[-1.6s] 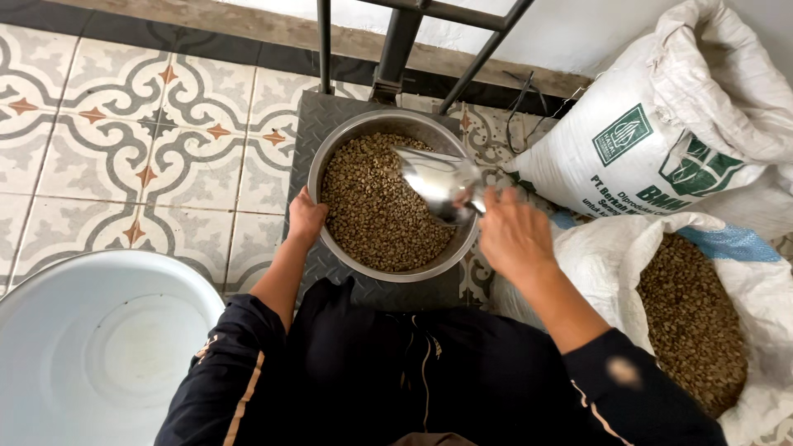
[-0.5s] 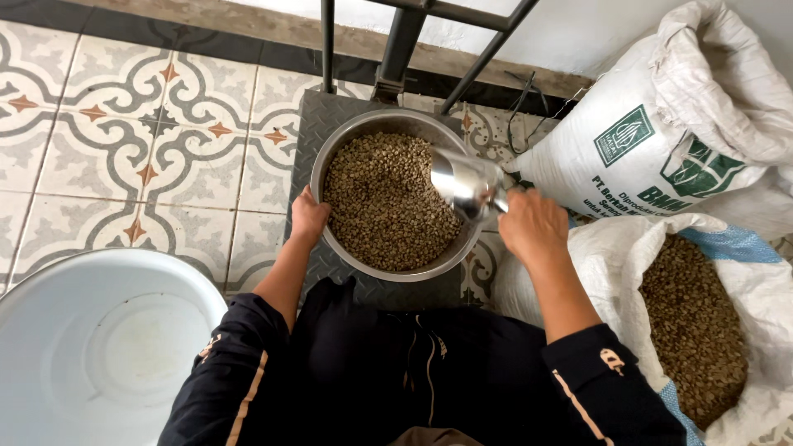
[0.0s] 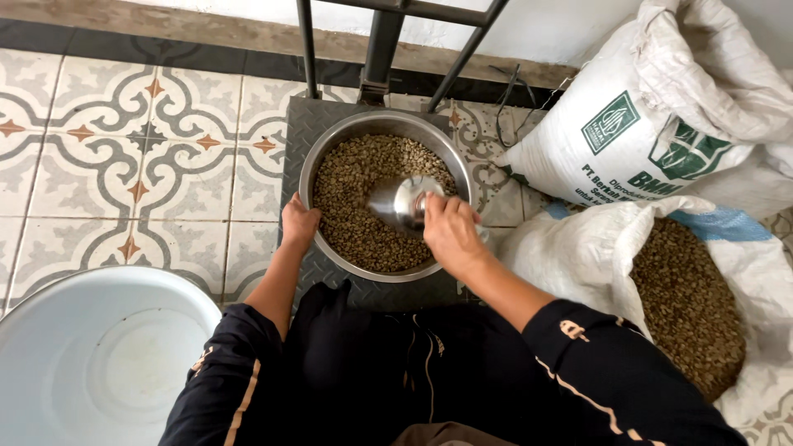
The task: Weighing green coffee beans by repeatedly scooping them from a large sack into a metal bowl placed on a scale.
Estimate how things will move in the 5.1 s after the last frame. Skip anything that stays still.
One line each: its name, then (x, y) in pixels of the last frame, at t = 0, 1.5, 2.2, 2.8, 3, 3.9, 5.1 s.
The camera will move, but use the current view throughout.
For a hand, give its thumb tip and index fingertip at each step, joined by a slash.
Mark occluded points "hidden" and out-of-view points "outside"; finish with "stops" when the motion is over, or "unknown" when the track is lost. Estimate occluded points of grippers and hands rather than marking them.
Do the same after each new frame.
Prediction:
metal scoop: (411, 204) (776, 322) (778, 358) (690, 351) (683, 344) (589, 244) (488, 161)
right hand: (438, 213)/(439, 193) outside outside (708, 405)/(691, 405) (677, 401)/(664, 395) (615, 325)/(619, 295) (518, 223)/(533, 185)

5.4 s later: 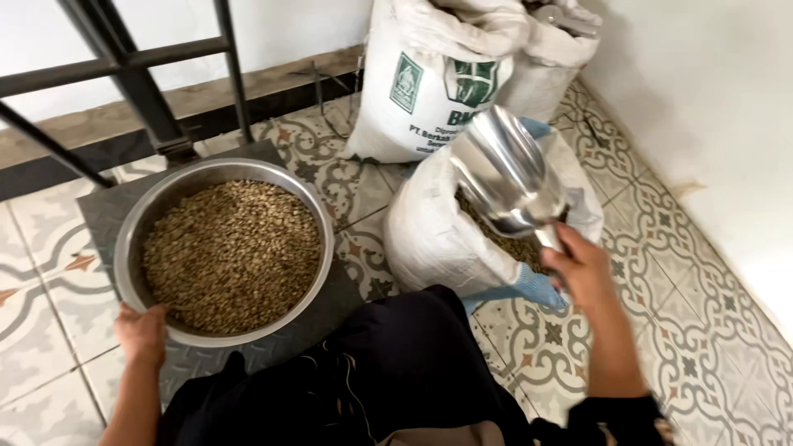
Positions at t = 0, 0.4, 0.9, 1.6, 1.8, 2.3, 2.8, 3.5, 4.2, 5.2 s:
metal scoop: (511, 180) (562, 247) (552, 232) (386, 185) (311, 223) (242, 221) (496, 163) (524, 226) (532, 206) (306, 179)
left hand: (164, 307)/(148, 310) (166, 305)/(145, 304) (164, 305)/(148, 305) (166, 303)/(149, 297) (158, 305)/(145, 290) (154, 306)/(146, 292) (158, 302)/(149, 299) (166, 305)/(148, 304) (166, 304)/(154, 308) (166, 300)/(151, 285)
right hand: (541, 250)/(542, 219) (605, 282)/(600, 291) (560, 290)/(554, 280) (441, 237)/(432, 212) (369, 248)/(363, 221) (311, 242)/(295, 212) (517, 234)/(527, 207) (532, 265)/(526, 270) (555, 271)/(547, 254) (357, 204)/(361, 191)

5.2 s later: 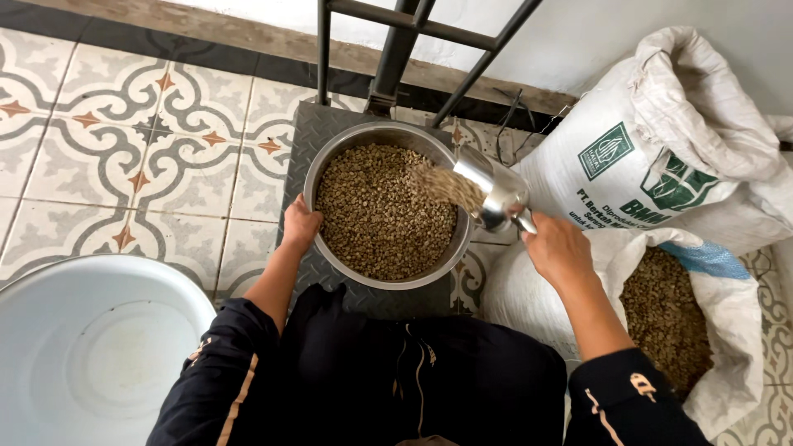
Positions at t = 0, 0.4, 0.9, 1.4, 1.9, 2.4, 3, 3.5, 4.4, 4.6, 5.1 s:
metal scoop: (491, 192) (535, 186) (679, 375) (656, 352) (693, 344) (563, 276) (459, 199) (639, 232) (655, 351) (664, 344) (666, 314)
right hand: (523, 240)/(529, 230) (569, 254)/(584, 229) (736, 441)/(728, 445) (656, 404)/(643, 397) (689, 420)/(681, 406) (616, 350)/(605, 325) (489, 247)/(494, 226) (623, 320)/(641, 298) (652, 404)/(640, 396) (648, 404)/(642, 391) (691, 403)/(692, 375)

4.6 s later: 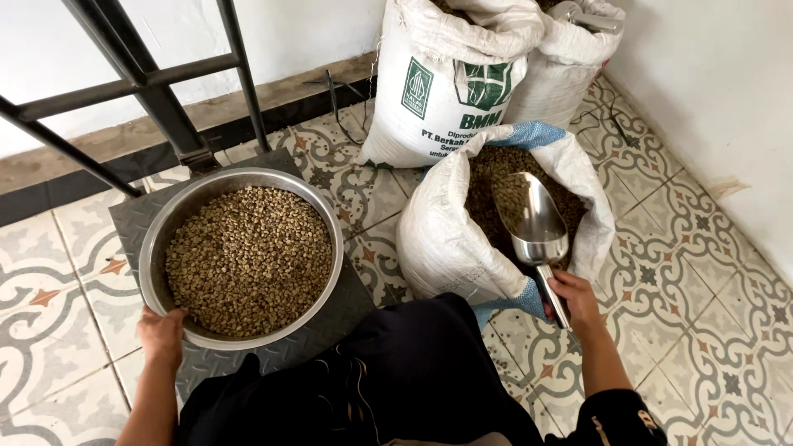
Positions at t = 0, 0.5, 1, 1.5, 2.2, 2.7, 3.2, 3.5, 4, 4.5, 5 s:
metal scoop: (535, 225) (507, 208) (340, 265) (368, 212) (534, 245) (534, 228) (510, 210) (379, 254) (334, 211) (414, 169) (540, 257)
right hand: (547, 282)/(543, 272) (556, 270)/(550, 244) (396, 276)/(394, 252) (422, 252)/(420, 225) (566, 282)/(560, 287) (542, 286)/(537, 277) (554, 274)/(544, 260) (450, 271)/(448, 279) (387, 220)/(397, 227) (467, 218)/(463, 201) (596, 293)/(591, 308)

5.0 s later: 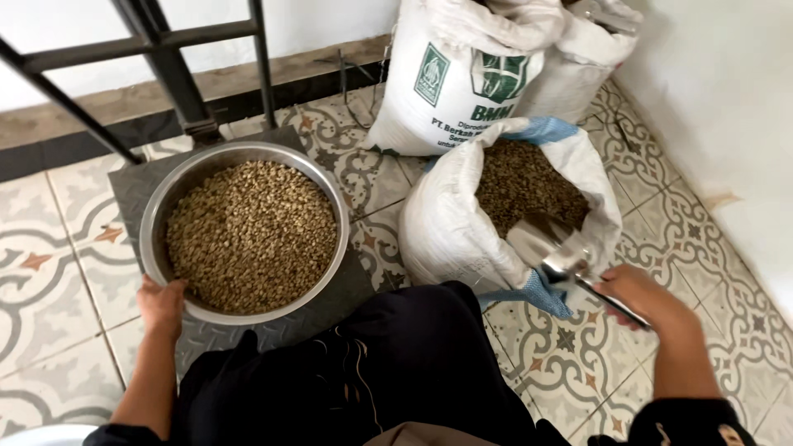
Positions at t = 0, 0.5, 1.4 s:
metal scoop: (551, 250) (534, 228) (360, 223)
right hand: (605, 288)/(599, 302) (542, 276)/(540, 284) (419, 239)/(417, 225)

